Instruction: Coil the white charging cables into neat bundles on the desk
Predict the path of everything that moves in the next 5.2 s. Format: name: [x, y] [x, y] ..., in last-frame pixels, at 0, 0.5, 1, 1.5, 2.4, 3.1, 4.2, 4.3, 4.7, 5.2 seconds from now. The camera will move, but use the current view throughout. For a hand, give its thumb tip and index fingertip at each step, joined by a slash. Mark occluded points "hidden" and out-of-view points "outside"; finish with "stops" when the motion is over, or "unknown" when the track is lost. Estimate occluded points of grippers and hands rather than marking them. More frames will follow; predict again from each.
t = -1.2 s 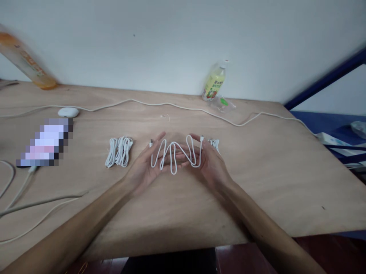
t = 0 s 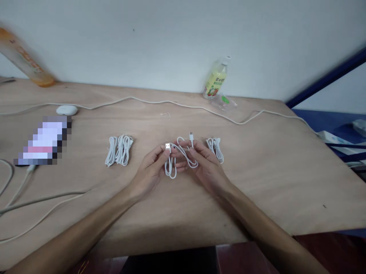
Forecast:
white USB charging cable: [179, 156] [175, 158] [171, 158] stops
right hand: [187, 146]/[179, 146] [180, 144]/[176, 163] [176, 148]/[175, 168] [176, 149]/[164, 162] [174, 150]/[174, 166] [176, 149]/[175, 167] stops

